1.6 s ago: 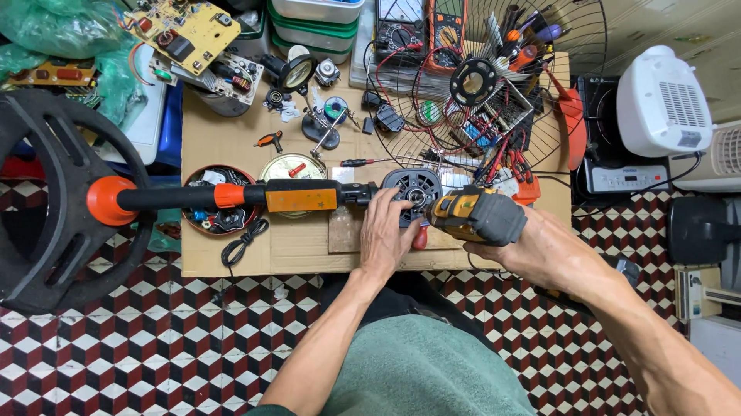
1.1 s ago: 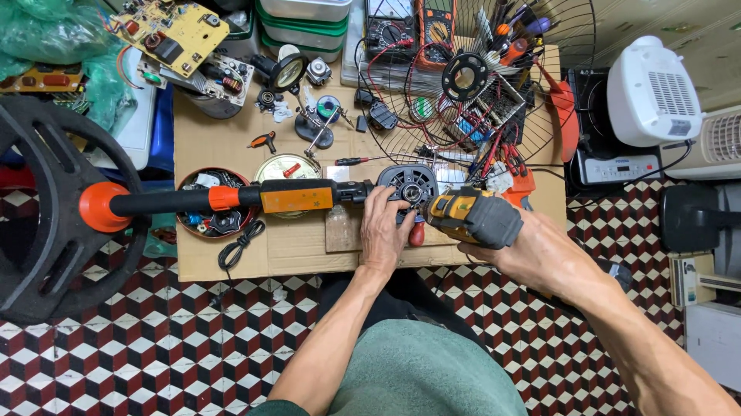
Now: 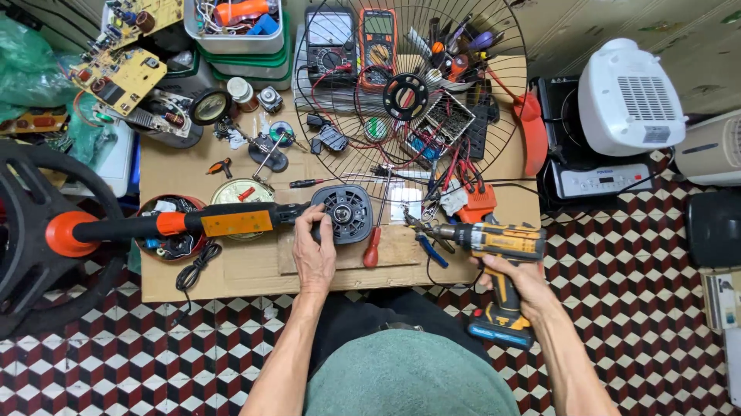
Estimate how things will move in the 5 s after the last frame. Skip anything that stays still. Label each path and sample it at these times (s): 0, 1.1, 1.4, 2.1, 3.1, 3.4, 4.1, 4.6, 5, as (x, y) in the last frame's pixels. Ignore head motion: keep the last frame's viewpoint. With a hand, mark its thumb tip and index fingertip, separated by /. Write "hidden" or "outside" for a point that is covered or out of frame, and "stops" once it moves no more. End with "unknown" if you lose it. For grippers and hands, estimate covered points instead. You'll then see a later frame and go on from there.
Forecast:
yellow and black cordless drill: (500, 259) (558, 222) (536, 212) (520, 216) (460, 206) stops
black and orange pedestal fan body: (171, 223) (171, 223) (171, 223) (171, 223) (171, 223) (171, 224) (162, 237) (108, 230) (126, 223)
black plastic motor cover: hidden (359, 205) (359, 205) hidden hidden hidden (343, 216) (314, 202) (320, 204)
left hand: (328, 219)/(321, 216) (320, 198)/(314, 197) (321, 196)/(316, 195) (300, 196)/(294, 194) (172, 240)/(200, 251) (173, 216)/(194, 231) (186, 236)/(204, 238) (121, 220)/(158, 214) (144, 218)/(169, 215)
right hand: (485, 258)/(479, 251) (548, 217)/(537, 214) (526, 207)/(512, 211) (510, 232)/(528, 234) (383, 190)/(379, 211) (365, 171)/(364, 213) (365, 216)/(369, 224) (337, 236)/(351, 170) (338, 242)/(354, 174)

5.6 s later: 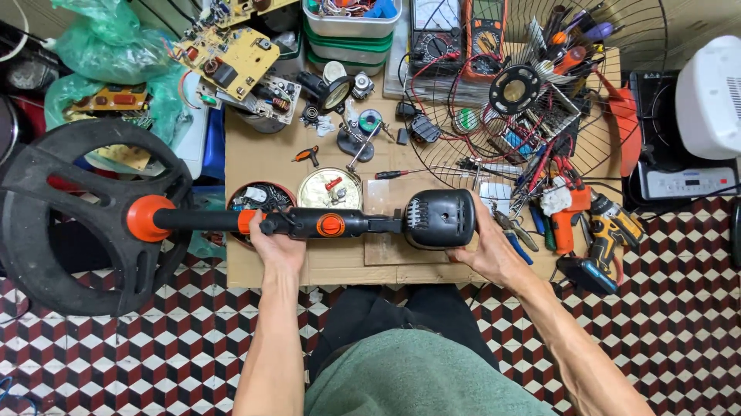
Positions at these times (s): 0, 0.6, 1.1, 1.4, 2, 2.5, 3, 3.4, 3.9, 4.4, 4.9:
yellow and black cordless drill: (606, 235) (606, 235) (606, 235) (606, 235) (606, 235) (606, 235) (606, 235) (606, 235) (606, 235) (628, 239) (668, 236)
black and orange pedestal fan body: (250, 222) (258, 233) (266, 235) (264, 239) (270, 240) (273, 241) (274, 238) (270, 238) (287, 242) (324, 233) (333, 233)
black plastic motor cover: (439, 220) (437, 224) (440, 221) (442, 220) (443, 222) (443, 224) (444, 231) (450, 231) (448, 228) (451, 226) (452, 222)
left hand: (254, 214)/(274, 209) (255, 230)/(297, 229) (347, 238)/(348, 248) (450, 237)/(417, 188) (437, 221)/(422, 188) (448, 248)/(422, 191) (450, 263)/(429, 201) (444, 270)/(426, 199) (457, 265)/(428, 196) (462, 263)/(417, 191) (462, 262)/(425, 197)
right hand: (451, 255)/(467, 187) (452, 259)/(465, 193) (453, 256)/(465, 189) (454, 257)/(467, 191) (456, 258)/(469, 190) (458, 260)/(469, 194) (459, 266)/(476, 203) (463, 266)/(478, 204) (511, 258)/(542, 225) (610, 249)/(613, 260) (622, 248)/(624, 247)

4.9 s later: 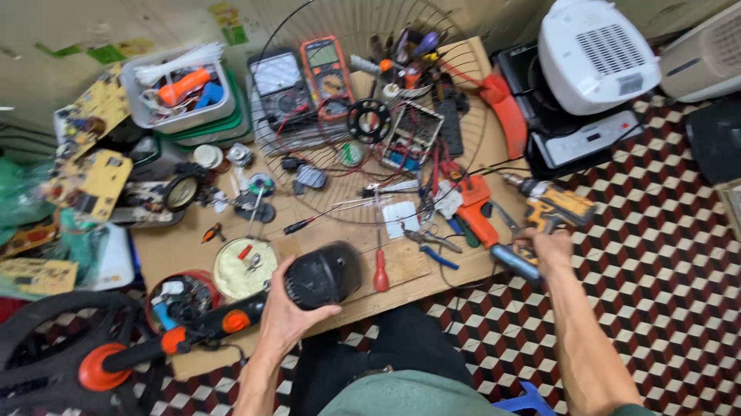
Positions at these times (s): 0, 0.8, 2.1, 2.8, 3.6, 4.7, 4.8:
yellow and black cordless drill: (548, 216) outside outside (280, 401) (288, 403) outside outside
black and orange pedestal fan body: (174, 340) (168, 361) (170, 369) stops
black plastic motor cover: (322, 275) (336, 300) (335, 303) (335, 297) stops
left hand: (339, 313)/(290, 258) (341, 331)/(315, 269) (345, 336)/(317, 275) (347, 333)/(319, 271) (349, 333)/(324, 270) stops
right hand: (523, 234)/(526, 231) outside/(413, 415) (313, 413)/(321, 333) (310, 388)/(322, 332) (316, 391)/(340, 356) (303, 409)/(331, 368) (315, 405)/(343, 367)

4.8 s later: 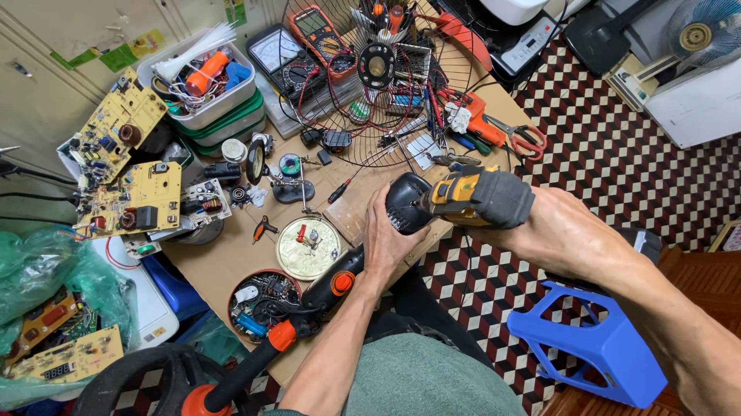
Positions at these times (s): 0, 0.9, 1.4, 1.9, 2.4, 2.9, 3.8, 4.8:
yellow and black cordless drill: (498, 203) (559, 118) (517, 98) (517, 85) (520, 90) (520, 90) (514, 99) (553, 115)
black and orange pedestal fan body: (281, 336) (283, 303) (297, 282) (293, 283) (275, 321) (271, 320) (304, 270) (295, 308)
black plastic motor cover: (409, 202) (390, 194) (384, 200) (388, 189) (391, 202) (394, 201) (395, 183) (390, 182)
left hand: (428, 229)/(387, 182) (413, 218)/(352, 177) (412, 224)/(337, 187) (409, 211)/(356, 176) (419, 215)/(368, 182) (421, 215)/(372, 179) (425, 204)/(358, 171) (412, 206)/(362, 164)
right hand: (470, 239)/(471, 206) (546, 116)/(538, 117) (503, 102)/(492, 112) (503, 108)/(509, 97) (419, 220)/(394, 176) (414, 221)/(392, 174) (498, 122)/(502, 126) (537, 150)/(543, 141)

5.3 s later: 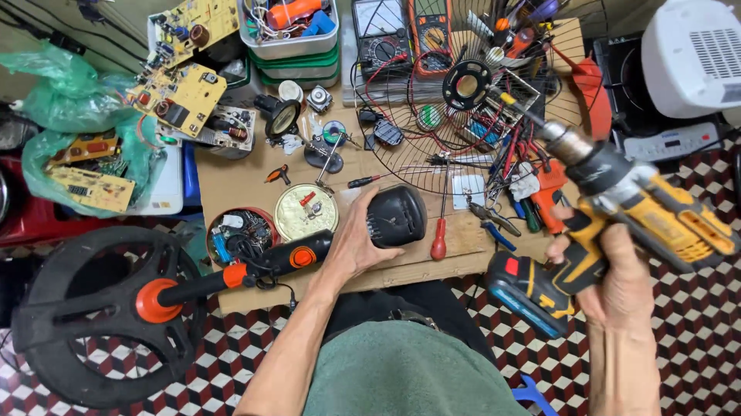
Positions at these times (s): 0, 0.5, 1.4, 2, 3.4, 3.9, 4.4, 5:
yellow and black cordless drill: (619, 220) (481, 304) (414, 270) (385, 242) (387, 225) (384, 236) (397, 230) (404, 232)
black and orange pedestal fan body: (234, 275) (226, 276) (222, 275) (222, 273) (220, 271) (217, 271) stops
right hand: (632, 230)/(593, 205) (465, 315)/(484, 281) (441, 284)/(441, 205) (398, 260)/(397, 203) (377, 259)/(394, 204) (380, 257)/(396, 212) (386, 257)/(403, 209) (394, 263)/(403, 208)

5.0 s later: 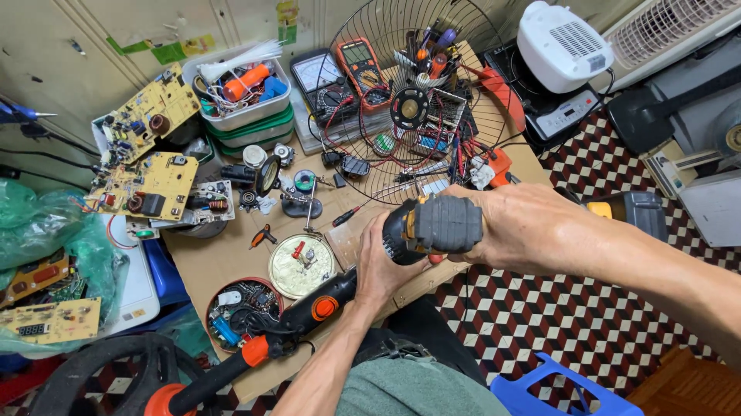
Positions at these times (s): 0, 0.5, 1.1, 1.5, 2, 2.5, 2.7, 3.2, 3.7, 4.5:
yellow and black cordless drill: (454, 224) (456, 224) (663, 206) (572, 200) (529, 168) stops
black and orange pedestal fan body: (255, 350) (261, 347) (268, 352) (311, 318) (298, 311) (300, 314) (287, 325) (277, 330) (270, 329) (257, 349)
black plastic motor cover: (399, 235) (400, 232) (402, 232) (398, 228) (393, 212) (393, 210) (392, 211) (388, 213) (388, 211) (364, 194)
left hand: (428, 258)/(388, 209) (431, 257)/(392, 207) (419, 258)/(376, 207) (413, 256)/(369, 207) (414, 222)/(354, 194) (407, 200)/(352, 190) (405, 200)/(351, 191) (400, 206)/(347, 195) (407, 203)/(349, 194) (373, 186)/(316, 184)
right hand: (453, 255)/(439, 207) (452, 244)/(447, 207) (631, 205)/(639, 185) (575, 185)/(561, 188) (529, 154)/(515, 165) (457, 222)/(446, 196) (413, 248)/(395, 203) (413, 251)/(396, 206) (410, 253)/(393, 206) (405, 241)/(389, 209)

